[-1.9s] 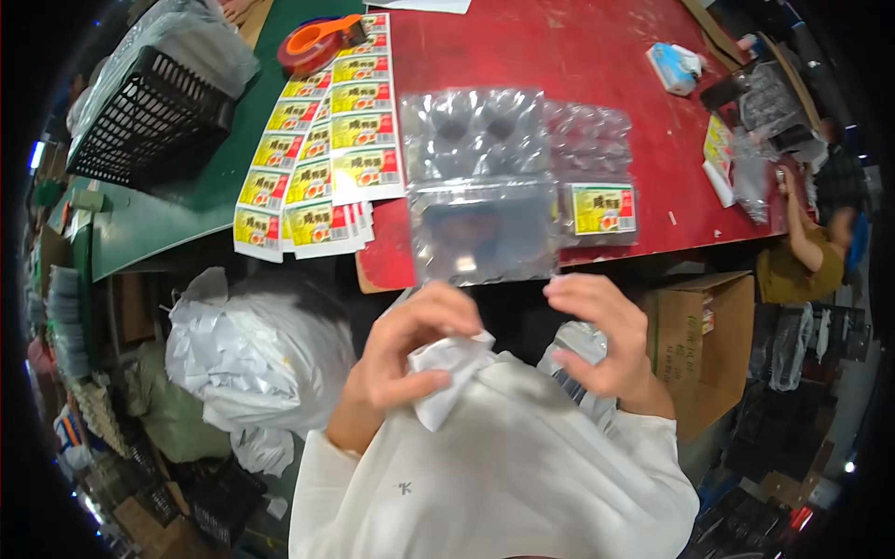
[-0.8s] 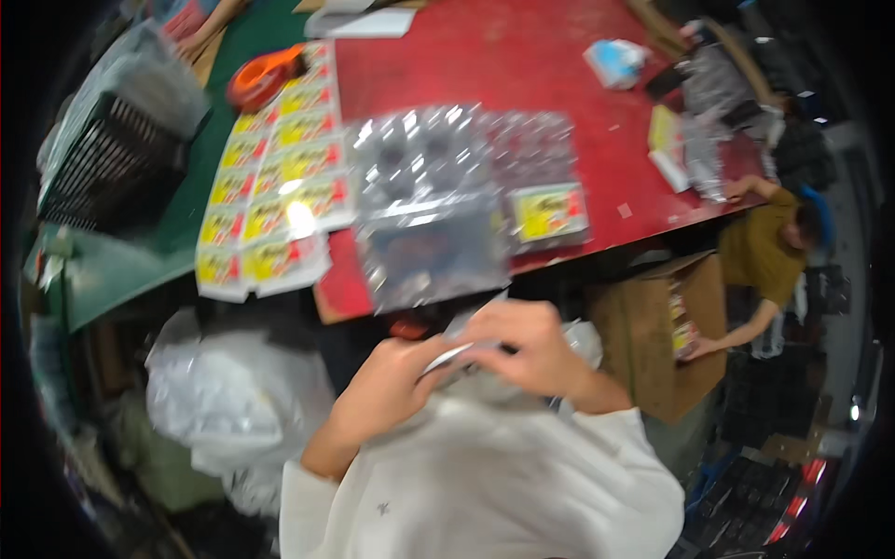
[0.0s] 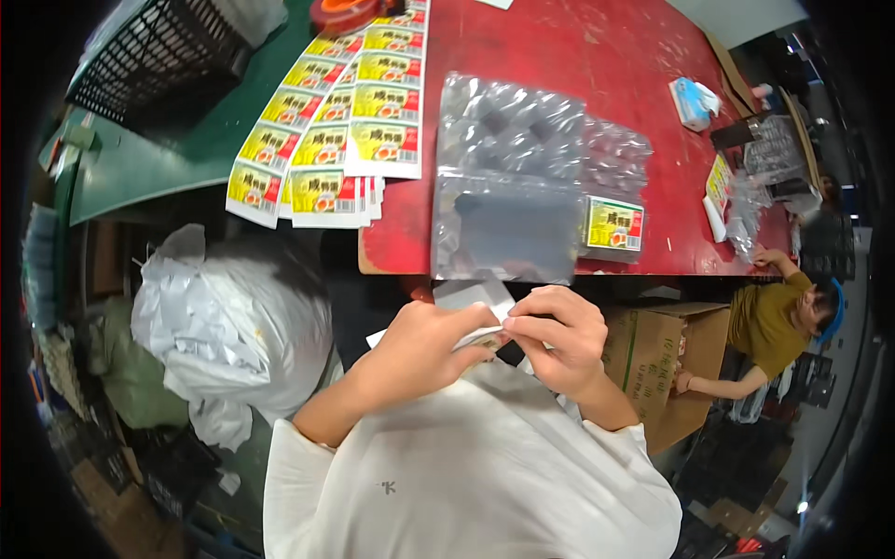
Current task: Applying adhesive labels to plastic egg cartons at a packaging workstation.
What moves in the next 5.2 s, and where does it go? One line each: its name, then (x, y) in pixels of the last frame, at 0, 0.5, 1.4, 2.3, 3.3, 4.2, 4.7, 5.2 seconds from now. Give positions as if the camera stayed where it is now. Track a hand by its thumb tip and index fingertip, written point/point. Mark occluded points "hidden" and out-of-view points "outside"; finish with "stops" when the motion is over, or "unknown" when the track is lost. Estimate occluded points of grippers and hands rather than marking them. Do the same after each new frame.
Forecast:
clear plastic egg carton: (509, 177) (509, 177) (509, 177) (501, 181) (609, 187) stops
yellow egg label: hidden hidden (514, 243) (494, 239) (605, 221) stops
label strip with white backing: (478, 319) (465, 335) (405, 333) (402, 340) (418, 366) (467, 347) (471, 323) (422, 343)
left hand: (488, 357)/(484, 330) (477, 355)/(452, 351) (446, 271)/(425, 272) (427, 278)/(432, 248) (421, 319)/(434, 308) (461, 358)/(479, 343) (462, 349)/(458, 338) (429, 300)/(414, 326)
right hand: (509, 331)/(508, 323) (495, 349)/(491, 346) (571, 219)/(575, 215) (493, 280)/(479, 199) (548, 348)/(574, 272) (481, 358)/(488, 335) (489, 343)/(491, 335) (538, 419)/(541, 425)

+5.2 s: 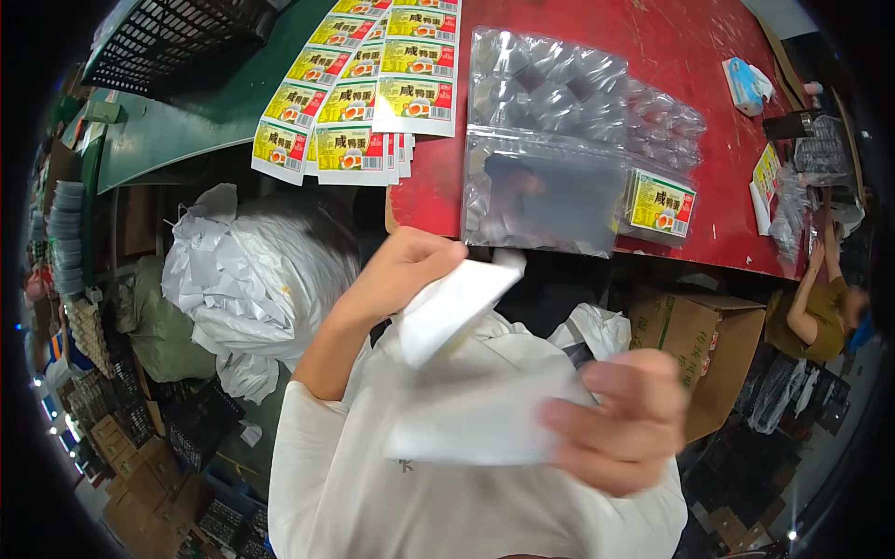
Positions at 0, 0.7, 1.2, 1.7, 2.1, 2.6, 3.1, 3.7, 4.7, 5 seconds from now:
clear plastic egg carton: (545, 138) (545, 138) (545, 138) (545, 138) (545, 138) (550, 138) (744, 173) (663, 160) stops
yellow egg label: (482, 423) (558, 211) (557, 207) (553, 203) (551, 203) (543, 215) (735, 219) (663, 204) stops
label strip with white backing: (450, 307) (419, 302) (421, 302) (438, 295) (436, 294) (386, 295) (389, 309) (458, 350) (497, 335) (494, 322)
left hand: (462, 262)/(444, 288) (485, 232)/(464, 228) (492, 238)/(469, 226) (496, 237)/(507, 174) (474, 239)/(481, 207) (389, 235)/(390, 232) (387, 247)/(390, 243) (452, 379)/(457, 361) (484, 330)/(498, 315) (486, 324)/(490, 313)
right hand: (559, 413)/(561, 421) (616, 195)/(623, 192) (613, 193)/(618, 191) (601, 185)/(640, 185) (606, 190)/(625, 169) (503, 238)/(486, 195) (709, 243)/(750, 188) (466, 382)/(461, 329) (507, 321)/(512, 300) (507, 318)/(510, 307)

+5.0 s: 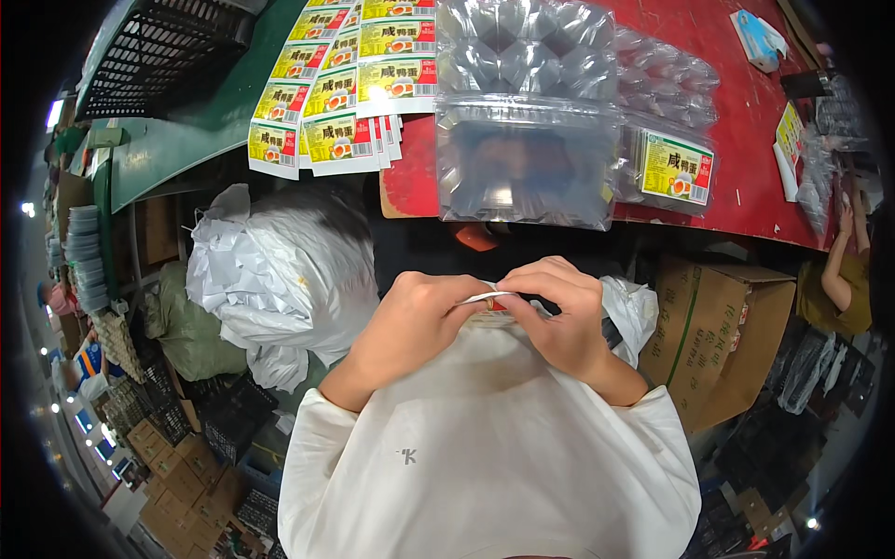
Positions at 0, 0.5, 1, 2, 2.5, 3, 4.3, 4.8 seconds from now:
yellow egg label: hidden hidden hidden (459, 424) (557, 177) (543, 174) (530, 168) (512, 164)
label strip with white backing: (489, 305) (486, 299) (490, 296) (453, 329) (400, 289) (425, 283) (411, 286) (395, 294)
left hand: (482, 307)/(486, 295) (475, 305)/(474, 298) (476, 302)/(479, 294) (461, 280)/(449, 284) (441, 194)/(437, 185) (476, 205)/(453, 187) (441, 215)/(435, 164) (417, 231)/(414, 201)
right hand: (503, 300)/(504, 287) (501, 300)/(504, 288) (505, 298)/(516, 295) (534, 426)/(523, 433) (626, 156)/(634, 150) (609, 148)/(618, 142) (612, 154)/(648, 136) (505, 216)/(485, 135)

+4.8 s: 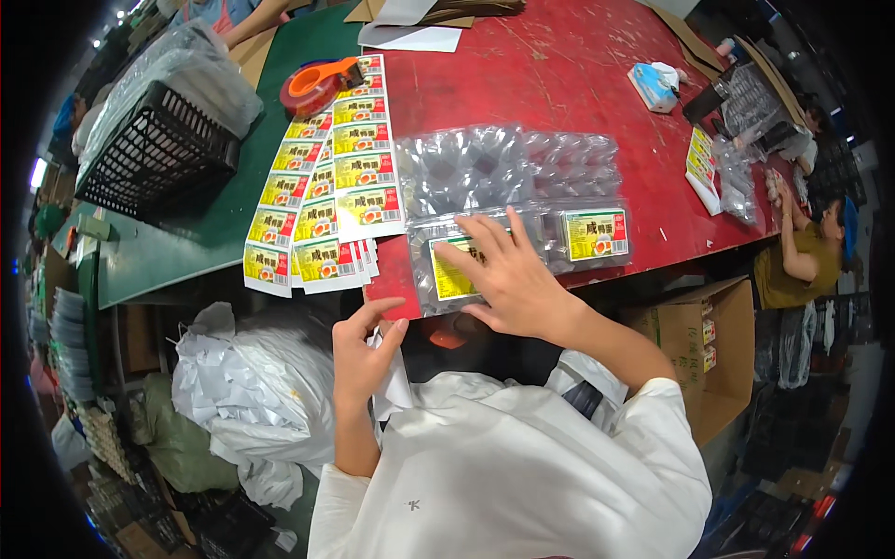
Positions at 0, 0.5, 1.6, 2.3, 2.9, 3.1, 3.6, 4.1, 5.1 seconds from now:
clear plastic egg carton: (467, 217) (458, 214) (577, 198) stops
yellow egg label: (468, 264) (481, 268) (593, 230) stops
yellow egg label: hidden hidden hidden hidden hidden hidden (479, 386) (508, 353) (483, 269)
label strip with white backing: (393, 380) (454, 427) (430, 413) (458, 369) (464, 371) (466, 371) (445, 393) (407, 368) (431, 361)
left hand: (403, 328)/(398, 304) outside (415, 386)/(423, 351) (457, 384)/(464, 363) (464, 383)/(449, 382) (466, 384)/(447, 382) (456, 380)/(443, 382) (395, 356)/(402, 341) (444, 299)/(426, 282)
right hand: (470, 305)/(446, 245) (483, 296)/(460, 229) (461, 414)/(448, 381) (477, 370)/(479, 345) (480, 368)/(482, 360) (478, 367)/(480, 354) (474, 398)/(471, 398) (581, 297)/(586, 295) (531, 238)/(531, 231)

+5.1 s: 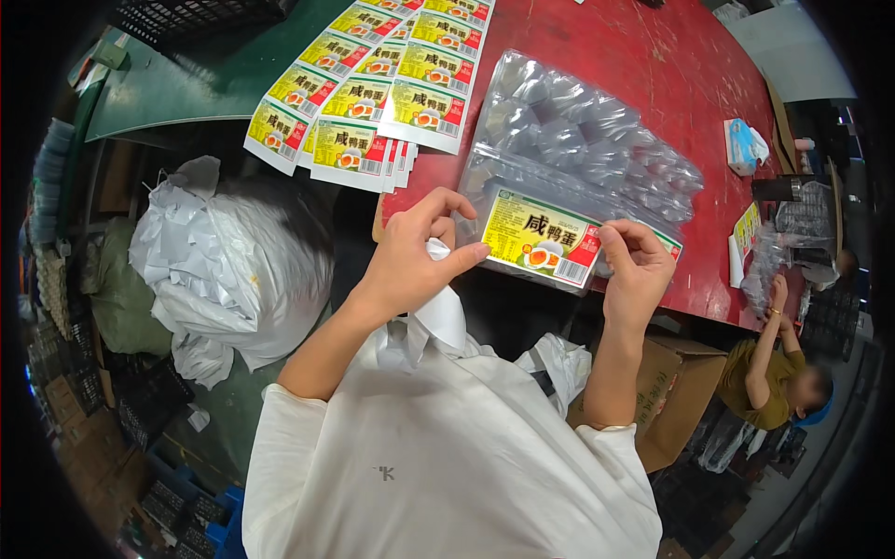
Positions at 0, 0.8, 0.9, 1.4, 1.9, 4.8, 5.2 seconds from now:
yellow egg label: (541, 240) (532, 233) (529, 232) (651, 256) stops
label strip with white backing: (435, 73) (435, 73) (435, 73) (435, 73) (435, 73) (383, 168) (390, 207)
left hand: (481, 253)/(466, 222) (473, 250)/(493, 199) (472, 255)/(488, 198) (145, 292)/(124, 288) (273, 305)/(272, 305) (342, 248)/(348, 214) (353, 273)/(360, 249)
right hand: (600, 230)/(603, 223) (586, 260)/(602, 227) (592, 255)/(603, 222) (526, 257)/(528, 204) (532, 265)/(535, 196) (611, 528)/(544, 524) (531, 502)/(467, 495)

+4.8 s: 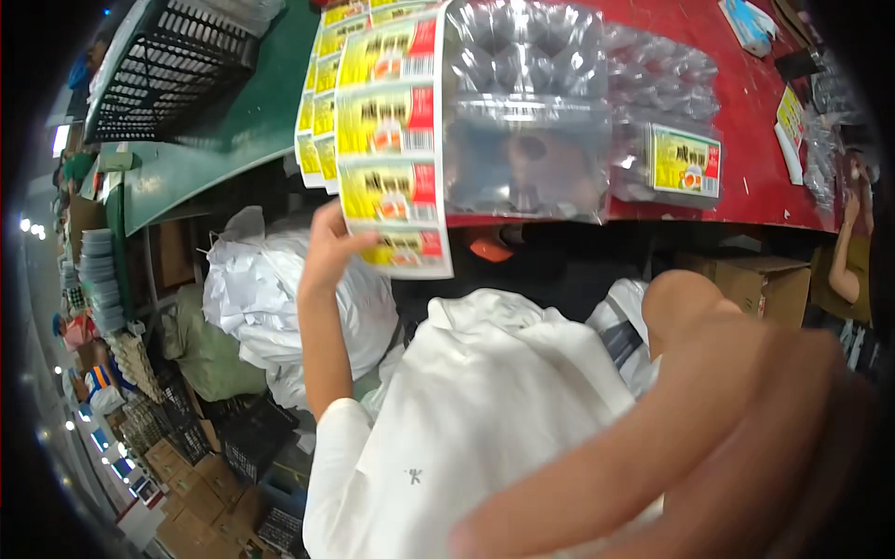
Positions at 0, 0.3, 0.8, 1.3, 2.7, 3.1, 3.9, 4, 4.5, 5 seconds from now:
label strip with white backing: (392, 154) (411, 189) (407, 219) (431, 257) (458, 341) (448, 349) (446, 324) (451, 327) (420, 328) (443, 358)
left hand: (375, 238)/(374, 205) (395, 258)/(399, 236) (412, 322)/(424, 287) (426, 293)/(431, 278) (459, 365)/(451, 363) (450, 355)/(446, 349) (426, 327)/(420, 318) (424, 320)/(417, 312) (371, 316)/(345, 336) (438, 360)/(427, 347)
right hand: (569, 540)/(452, 511) (528, 480)/(439, 464) (451, 267)/(450, 236) (502, 308)/(511, 302) (468, 369)/(471, 368) (456, 373)/(458, 366) (466, 340)/(468, 337) (470, 338)/(470, 337) (508, 312)/(502, 314) (481, 350)/(484, 351)

